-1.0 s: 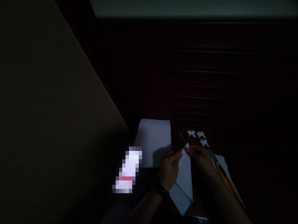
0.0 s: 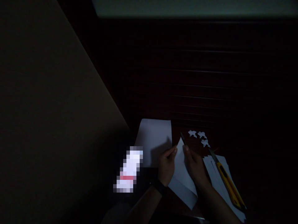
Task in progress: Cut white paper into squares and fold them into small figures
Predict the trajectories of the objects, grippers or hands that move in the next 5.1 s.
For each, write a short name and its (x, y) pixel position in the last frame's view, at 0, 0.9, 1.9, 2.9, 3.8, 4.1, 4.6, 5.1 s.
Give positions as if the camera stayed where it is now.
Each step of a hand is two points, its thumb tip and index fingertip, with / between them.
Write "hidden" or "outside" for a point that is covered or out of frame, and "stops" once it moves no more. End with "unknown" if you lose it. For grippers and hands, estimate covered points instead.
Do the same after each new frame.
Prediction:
folded white paper sheet: (183, 176) (183, 180) (183, 184) (183, 185) (183, 185) (184, 185) (185, 185) (184, 182)
left hand: (176, 150)/(178, 145) (181, 154)/(183, 148) (183, 157)/(188, 151) (184, 158)/(187, 152) (184, 157)/(187, 153) (183, 156)/(185, 151) (182, 155)/(183, 154) (178, 152)/(178, 150)
right hand: (187, 150)/(185, 159) (186, 149)/(185, 148) (192, 148)/(193, 147) (192, 149)/(193, 149) (192, 148)/(192, 149) (190, 148)/(189, 151) (187, 150)/(187, 156) (184, 153)/(185, 160)

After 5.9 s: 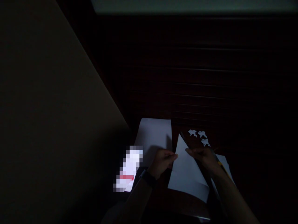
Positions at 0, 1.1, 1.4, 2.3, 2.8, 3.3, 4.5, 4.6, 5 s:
folded white paper sheet: (186, 174) (178, 184) (176, 180) (182, 178) (172, 171) (179, 173) (199, 192) (203, 192) (199, 186)
left hand: (178, 155)/(179, 159) (169, 144)/(171, 146) (164, 140)/(167, 142) (179, 151)/(180, 153) (168, 143)/(168, 144) (176, 149)/(176, 149) (179, 176)/(180, 178) (175, 174)/(176, 176) (182, 163)/(182, 158)
right hand: (189, 150)/(192, 159) (183, 164)/(186, 173) (191, 168)/(192, 177) (184, 159)/(183, 164) (190, 170)/(188, 175) (187, 163)/(184, 161) (201, 176)/(197, 179) (205, 176)/(202, 178) (199, 171)/(200, 174)

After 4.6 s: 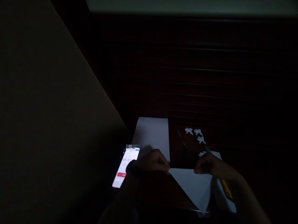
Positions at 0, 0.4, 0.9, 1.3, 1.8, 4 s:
folded white paper sheet: (195, 185) (191, 181) (190, 187) (178, 182) (182, 187) outside
left hand: (169, 170)/(170, 172) (176, 159)/(177, 155) (176, 165)/(174, 166) (166, 163)/(164, 163) (166, 164)/(166, 165) outside
right hand: (198, 171)/(195, 173) (193, 167)/(193, 170) (190, 170)/(188, 173) (207, 168)/(205, 172) (178, 169)/(180, 174) outside

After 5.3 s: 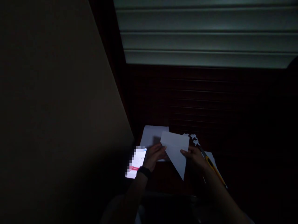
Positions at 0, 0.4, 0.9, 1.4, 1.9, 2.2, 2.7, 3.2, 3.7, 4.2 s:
folded white paper sheet: (177, 149) (176, 148) (177, 143) (178, 146) (180, 150) (181, 151) (181, 152) (181, 152) (170, 143) (179, 150)
left hand: (166, 149)/(166, 146) (168, 143)/(168, 144) (170, 140)/(171, 142) (172, 143)/(173, 142) (172, 143)/(172, 143) (172, 142)/(172, 142) (172, 143)/(173, 144) (169, 143)/(172, 143) (168, 137)/(169, 139) (177, 142)/(174, 149)
right hand: (183, 151)/(181, 149) (180, 145)/(178, 142) (181, 142)/(179, 141) (181, 145)/(179, 143) (182, 144)/(180, 144) (183, 145)/(182, 146) (181, 145)/(179, 145) (184, 145)/(181, 144) (177, 144)/(175, 141) (181, 137)/(175, 137)

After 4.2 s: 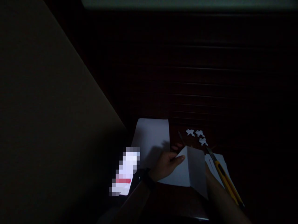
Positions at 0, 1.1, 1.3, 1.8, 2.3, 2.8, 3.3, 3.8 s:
folded white paper sheet: (186, 170) (184, 166) (184, 164) (182, 157) (181, 159) (181, 161) (181, 161) (180, 171)
left hand: (183, 157)/(178, 167) (179, 156)/(182, 158) (187, 161)/(185, 156) (177, 154)/(179, 155) (175, 156)/(180, 156) (175, 158)/(181, 159) (180, 156)/(178, 163) (181, 158)/(181, 160)
right hand: (190, 147)/(179, 145) (193, 150)/(186, 153) (194, 150)/(188, 153) (191, 157)/(185, 154) (193, 163)/(188, 159) (195, 165)/(194, 164) (190, 154)/(186, 155) (189, 150)/(186, 153)

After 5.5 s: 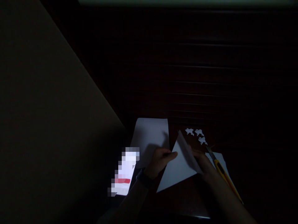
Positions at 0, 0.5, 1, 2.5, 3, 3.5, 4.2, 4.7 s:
folded white paper sheet: (179, 166) (177, 174) (175, 175) (167, 167) (162, 160) (173, 171) (180, 183) (185, 184)
left hand: (177, 153)/(174, 161) (178, 157)/(178, 161) (176, 157)/(176, 161) (167, 144)/(167, 146) (160, 140)/(159, 140) (174, 150)/(174, 148) (178, 162)/(177, 159) (177, 159)/(176, 159)

